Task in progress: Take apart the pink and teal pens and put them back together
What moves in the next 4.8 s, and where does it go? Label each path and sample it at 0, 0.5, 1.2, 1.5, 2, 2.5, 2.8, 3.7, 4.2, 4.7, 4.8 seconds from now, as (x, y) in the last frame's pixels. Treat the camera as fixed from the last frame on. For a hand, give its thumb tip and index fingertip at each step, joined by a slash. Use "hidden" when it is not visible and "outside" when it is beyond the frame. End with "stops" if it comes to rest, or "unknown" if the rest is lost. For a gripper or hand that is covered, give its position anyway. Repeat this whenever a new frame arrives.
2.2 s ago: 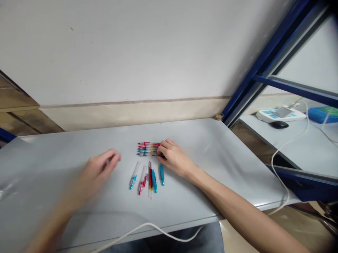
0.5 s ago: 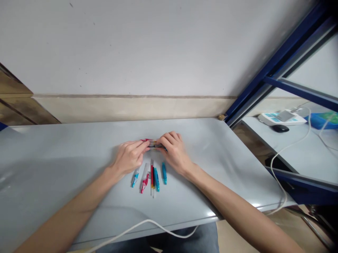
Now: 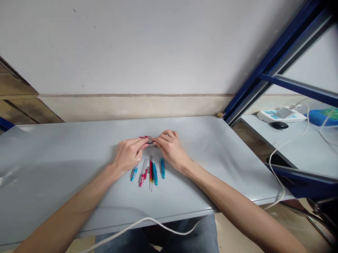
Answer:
clear pen with black tip: (151, 143) (150, 143) (152, 139) (152, 141) (153, 141) (151, 143) (149, 141) (146, 140) (141, 137) (140, 138) (138, 138)
black pen cap: hidden hidden hidden hidden hidden hidden hidden hidden (166, 138) (167, 150) (165, 153)
black ink refill: hidden hidden hidden hidden (156, 141) (155, 143) (152, 141) (151, 140) (150, 136) (152, 135) (149, 131)
left hand: (145, 143)/(150, 142) (145, 145)/(151, 143) (146, 142)/(153, 139) (142, 143)/(153, 139) (146, 145)/(153, 141) (149, 144)/(152, 143) (146, 142)/(149, 142) (144, 140)/(146, 141) (141, 138)/(143, 139) stops
right hand: (153, 143)/(151, 141) (154, 143)/(151, 143) (165, 143)/(152, 143) (156, 141)/(151, 142) (155, 142)/(151, 143) (156, 142)/(151, 145) (160, 140)/(154, 143) (161, 139)/(157, 143) (162, 137)/(161, 141) (155, 146)/(159, 153) (152, 151)/(156, 156)

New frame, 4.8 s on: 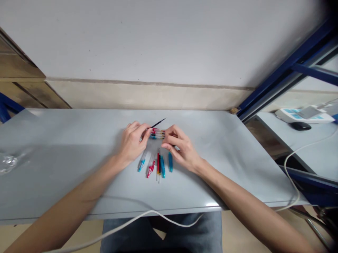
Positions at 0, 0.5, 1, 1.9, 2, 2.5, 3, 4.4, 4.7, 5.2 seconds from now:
clear pen with black tip: (148, 130) (149, 142) (136, 160) (140, 162) stops
black pen cap: (176, 148) (174, 145) (173, 153) hidden hidden hidden (170, 150) (174, 142) (181, 146) (180, 161)
black ink refill: (158, 123) (161, 134) (160, 165) (162, 170) (162, 171) (163, 173) (163, 166) stops
left hand: (151, 130)/(152, 131) (158, 137)/(160, 136) (147, 144)/(148, 145) (146, 141)/(150, 142) (146, 141)/(151, 141) (144, 141)/(149, 140) (152, 147)/(150, 140) (150, 145)/(152, 143) (149, 140)/(150, 142) (148, 136)/(148, 142)
right hand: (163, 144)/(165, 149) (166, 136)/(163, 141) (160, 151)/(162, 159) (160, 155)/(162, 160) (159, 156)/(161, 160) (156, 165)/(158, 166) (158, 151)/(156, 155) (167, 142)/(163, 145) (177, 147)/(176, 151) (172, 149)/(176, 154)

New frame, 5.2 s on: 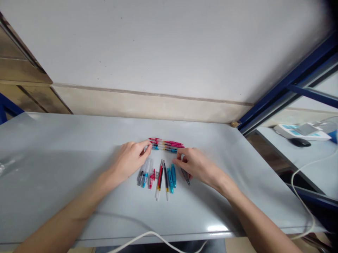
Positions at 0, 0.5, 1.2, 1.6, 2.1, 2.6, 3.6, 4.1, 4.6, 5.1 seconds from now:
clear pen with teal tip: (163, 149) (165, 149) (163, 144) (162, 139) (163, 143) (161, 144) (159, 143) (144, 156) stops
teal pen cap: (173, 151) (179, 149) (173, 145) (171, 139) (174, 143) (170, 144) (174, 140) (175, 155) (172, 160) (170, 164)
black ink refill: hidden hidden hidden hidden hidden hidden (164, 142) (159, 153) stops
left hand: (151, 145)/(150, 153) (152, 145)/(156, 147) (153, 143)/(155, 149) (151, 138)/(154, 143) (152, 143)/(155, 148) (149, 145)/(155, 149) (151, 141)/(153, 145) (157, 153)/(147, 162) (156, 156)/(149, 164) (156, 154)/(149, 164)
right hand: (175, 161)/(180, 166) (176, 150)/(177, 153) (173, 142)/(170, 147) (172, 137)/(169, 140) (168, 145)/(166, 142) (168, 145)/(164, 144) (175, 143)/(169, 144) (163, 154)/(165, 161) (156, 163)/(155, 169) (155, 169)/(154, 174)

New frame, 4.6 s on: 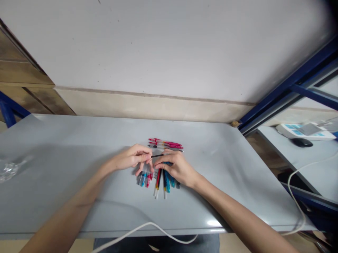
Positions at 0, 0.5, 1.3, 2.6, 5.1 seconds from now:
clear pen with teal tip: (144, 159) (142, 160) (133, 164) hidden (142, 170)
teal pen cap: (169, 164) (167, 167) (193, 157) (184, 177) (184, 177)
black ink refill: (158, 155) (158, 154) (159, 151) (170, 152) (165, 179)
left hand: (154, 158)/(148, 165) (155, 157)/(149, 165) (153, 154)/(142, 160) (150, 142)/(152, 142) (175, 242)/(183, 235)
right hand: (155, 165)/(154, 170) (153, 170)/(153, 175) (188, 157)/(183, 158) (177, 140)/(173, 147) (176, 147)/(177, 152)

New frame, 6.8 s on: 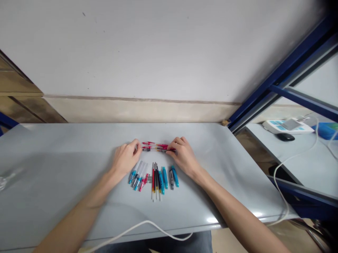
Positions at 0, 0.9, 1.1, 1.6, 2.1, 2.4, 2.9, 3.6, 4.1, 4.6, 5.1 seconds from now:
black-tipped pen with red ink: (157, 150) (155, 148) (156, 146) (156, 147) (158, 149) (154, 146) (153, 147) (148, 145) (150, 154) (148, 153) (147, 153)
left hand: (138, 147)/(139, 151) (145, 148)/(151, 152) (145, 147)/(150, 151) (150, 148)/(154, 148) (147, 150)/(155, 150) (143, 150)/(150, 151) (149, 149)/(147, 151) (140, 148)/(140, 156) (150, 156)/(143, 164) (148, 154)/(142, 162) (148, 154)/(141, 163)
right hand: (168, 150)/(168, 152) (162, 148)/(158, 151) (162, 147)/(157, 146) (160, 149)/(156, 147) (161, 149)/(157, 149) (156, 150)/(156, 151) (163, 149)/(155, 151) (169, 142)/(165, 145) (150, 170)/(150, 175) (148, 174)/(146, 179) (149, 173)/(147, 181)

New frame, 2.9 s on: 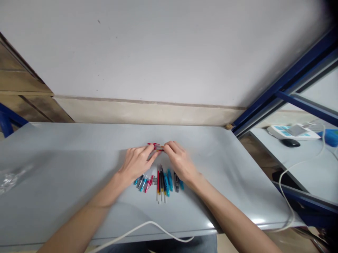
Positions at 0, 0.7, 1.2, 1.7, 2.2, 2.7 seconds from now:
black-tipped pen with red ink: (159, 149) (154, 147) (156, 156) stops
left hand: (154, 151)/(152, 153) (146, 149)/(146, 157) (156, 158)/(149, 166) stops
right hand: (169, 151)/(161, 153) (175, 144)/(171, 148) (157, 172)/(156, 176) (154, 175)/(152, 181) (154, 174)/(152, 182) (169, 175)/(173, 180)

